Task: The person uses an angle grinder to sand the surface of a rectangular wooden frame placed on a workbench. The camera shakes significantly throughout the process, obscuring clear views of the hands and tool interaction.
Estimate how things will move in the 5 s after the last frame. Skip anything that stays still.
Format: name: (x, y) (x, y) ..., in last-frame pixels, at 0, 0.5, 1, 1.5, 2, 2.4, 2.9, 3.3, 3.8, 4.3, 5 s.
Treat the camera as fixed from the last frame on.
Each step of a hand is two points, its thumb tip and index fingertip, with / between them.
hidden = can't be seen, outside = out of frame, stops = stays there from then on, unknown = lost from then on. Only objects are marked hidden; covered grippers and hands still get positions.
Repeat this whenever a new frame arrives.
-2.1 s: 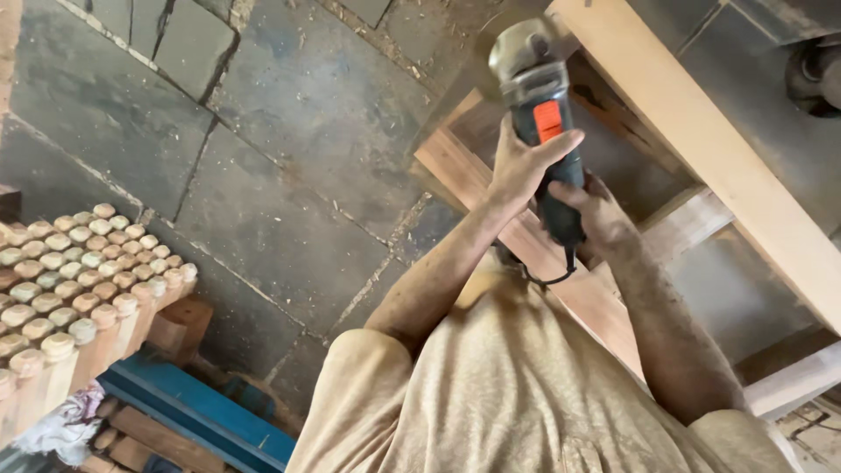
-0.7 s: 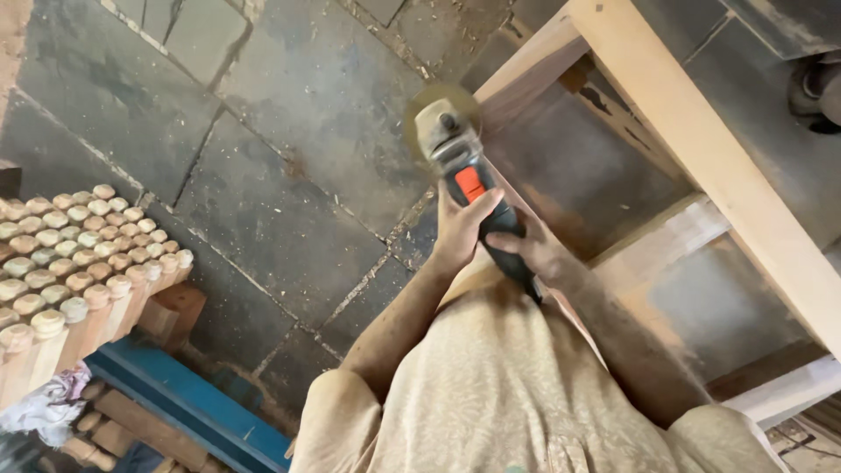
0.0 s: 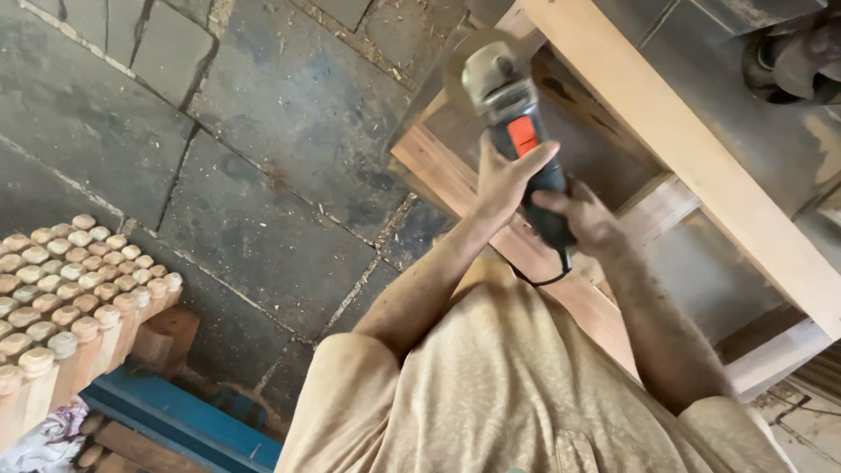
angle grinder: (522, 135) (459, 192) (539, 94) (453, 152) (444, 170) (542, 83) (433, 179) (460, 146) (507, 137) (443, 193) (521, 84)
left hand: (554, 145)/(535, 135) (486, 198)/(467, 180) (570, 103)/(553, 96) (482, 159)/(469, 147) (470, 178)/(451, 159) (570, 91)/(551, 87) (460, 181)/(446, 171) (488, 153)/(474, 140) (534, 143)/(501, 130) (470, 195)/(452, 180) (553, 88)/(540, 90)
right hand: (540, 196)/(533, 192) (485, 246)/(477, 209) (546, 161)/(541, 155) (476, 208)/(473, 195) (473, 223)/(469, 203) (551, 149)/(543, 149) (462, 227)/(455, 205) (489, 202)/(482, 187) (526, 196)/(520, 194) (476, 243)/(469, 212) (536, 146)/(529, 145)

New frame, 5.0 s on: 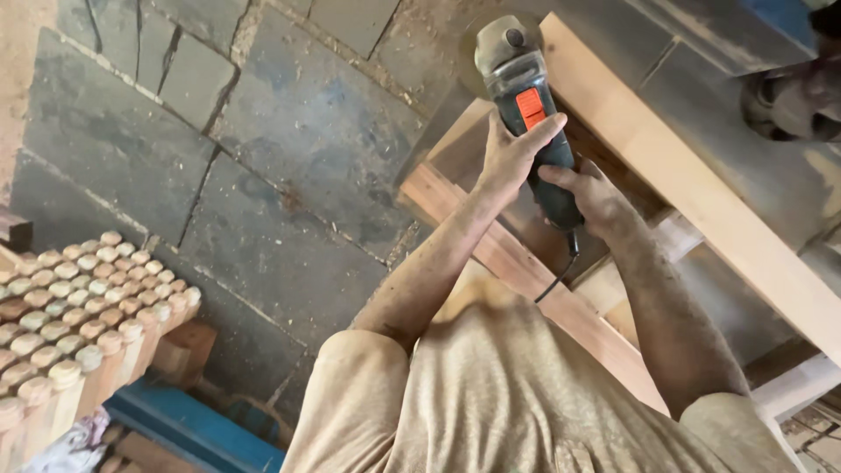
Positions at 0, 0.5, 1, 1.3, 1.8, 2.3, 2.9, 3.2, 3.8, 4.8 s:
angle grinder: (531, 112) (477, 166) (445, 198) (443, 212) (521, 136) (568, 129) (659, 218) (704, 283) (534, 110) (624, 237)
left hand: (562, 117)/(549, 117) (504, 169)/(489, 161) (468, 200)/(453, 187) (468, 220)/(453, 200) (549, 147)/(539, 144) (595, 145)/(575, 123) (693, 247)/(656, 202) (736, 317)/(731, 280) (558, 126)/(542, 106) (664, 263)/(632, 219)
right hand: (545, 170)/(539, 167) (497, 219)/(495, 213) (471, 244)/(467, 228) (471, 262)/(471, 245) (531, 195)/(526, 194) (569, 190)/(561, 187) (644, 275)/(630, 264) (668, 326)/(648, 315) (539, 175)/(526, 170) (620, 296)/(604, 279)

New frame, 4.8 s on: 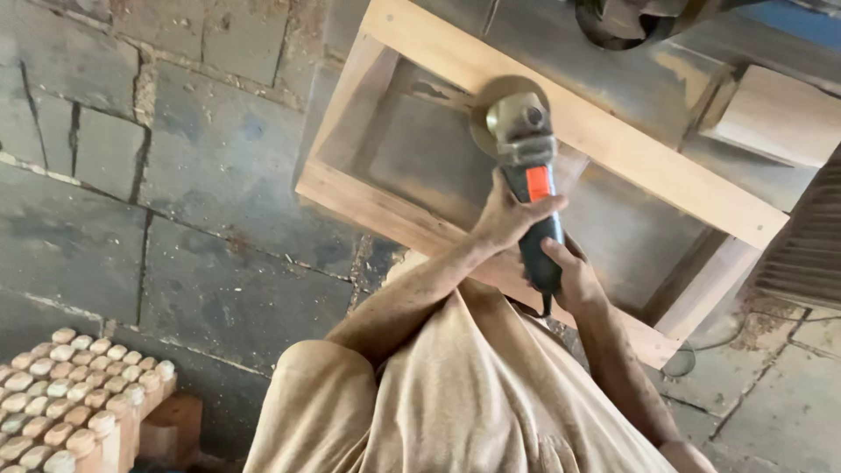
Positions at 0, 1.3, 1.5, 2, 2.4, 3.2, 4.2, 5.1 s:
angle grinder: (532, 184) (393, 107) (408, 92) (525, 142) (606, 182) (668, 246) (554, 139) (684, 239)
left hand: (564, 196)/(531, 165) (422, 113)/(418, 103) (428, 105)/(421, 93) (550, 158)/(532, 130) (632, 202)/(614, 173) (692, 273)/(669, 229) (588, 150)/(555, 130) (720, 265)/(684, 229)
right hand: (548, 241)/(535, 229) (422, 171)/(421, 150) (425, 155)/(426, 139) (530, 205)/(517, 192) (598, 240)/(582, 234) (649, 291)/(614, 280) (566, 197)/(552, 193) (682, 292)/(661, 275)

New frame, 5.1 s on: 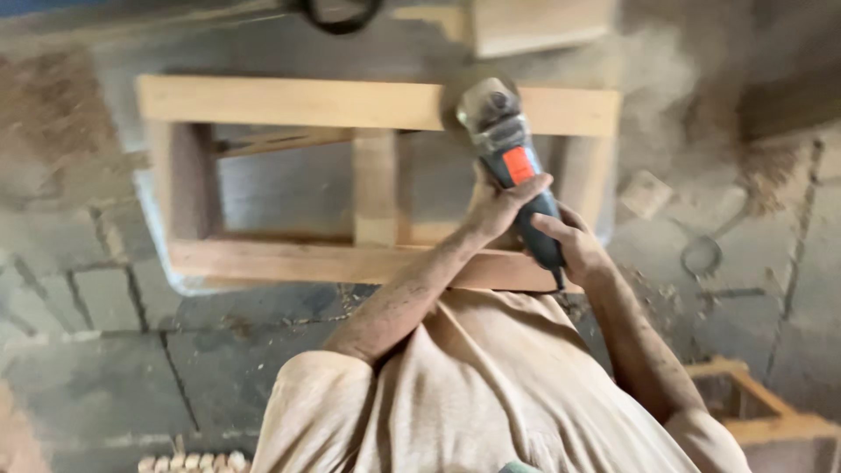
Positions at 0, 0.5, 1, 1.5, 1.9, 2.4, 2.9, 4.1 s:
angle grinder: (515, 166) (593, 173) (469, 178) (199, 171) (272, 179) (424, 179) (576, 184) (375, 249)
left hand: (542, 179)/(513, 155) (623, 193)/(592, 149) (488, 191)/(476, 171) (204, 172)/(214, 160) (279, 188)/(274, 169) (442, 193)/(427, 167) (597, 211)/(586, 161) (385, 268)/(371, 222)
right hand: (538, 219)/(529, 207) (598, 227)/(583, 221) (487, 227)/(476, 222) (227, 212)/(243, 195) (291, 227)/(308, 212) (438, 230)/(436, 223) (572, 234)/(544, 231) (376, 300)/(378, 286)

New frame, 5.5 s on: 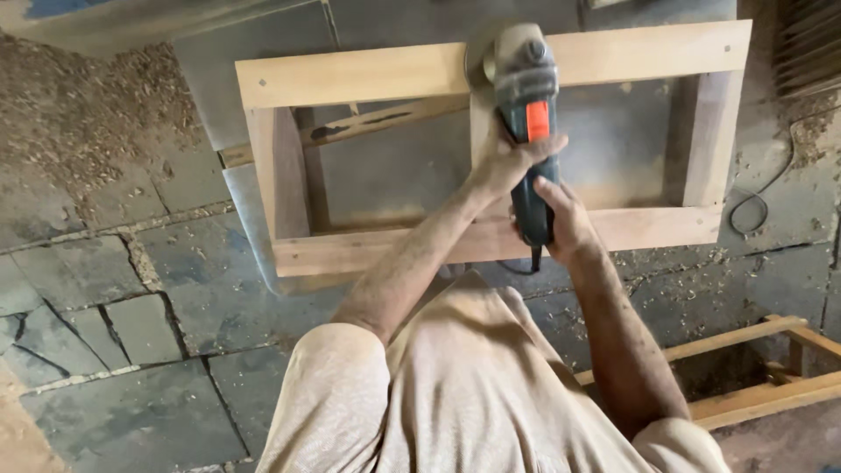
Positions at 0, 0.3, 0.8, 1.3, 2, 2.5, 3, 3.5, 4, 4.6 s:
angle grinder: (532, 125) (515, 155) (533, 246) (606, 302) (534, 174) (491, 119) (289, 147) (446, 122) (620, 113) (592, 117)
rectangular wooden frame: (489, 151) (489, 151) (489, 151) (489, 151) (489, 151) (489, 151) (489, 151) (489, 151) (489, 151) (463, 136)
left hand: (560, 142)/(537, 112) (544, 171)/(512, 136) (558, 265)/(519, 227) (637, 338)/(620, 292) (563, 193)/(534, 158) (508, 131)/(479, 99) (308, 147)/(304, 134) (470, 132)/(443, 109) (654, 136)/(617, 104) (404, 219)/(373, 202)
right hand: (543, 182)/(527, 184) (527, 210)/(515, 206) (545, 294)/(531, 281) (608, 345)/(583, 334) (550, 234)/(533, 221) (512, 181)/(495, 188) (328, 194)/(334, 179) (468, 181)/(460, 182) (615, 179)/(597, 175) (584, 182)/(576, 174)

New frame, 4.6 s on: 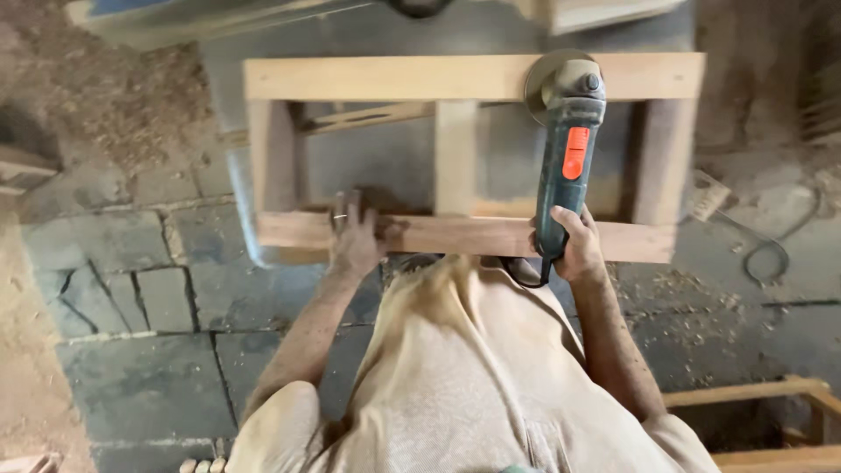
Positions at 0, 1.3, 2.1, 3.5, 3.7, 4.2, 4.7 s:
angle grinder: (569, 151) (599, 144) (575, 146) (499, 140) (489, 138) (452, 132) (401, 129)
left hand: (397, 227)/(373, 209) (619, 170)/(608, 153) (593, 167)/(586, 157) (515, 156)/(504, 143) (507, 155)/(497, 144) (468, 147)/(460, 133) (418, 140)/(410, 127)
right hand: (557, 210)/(554, 202) (573, 205)/(571, 195) (551, 203)/(550, 196) (491, 197)/(487, 195) (483, 195)/(479, 194) (453, 188)/(449, 187) (406, 183)/(408, 184)

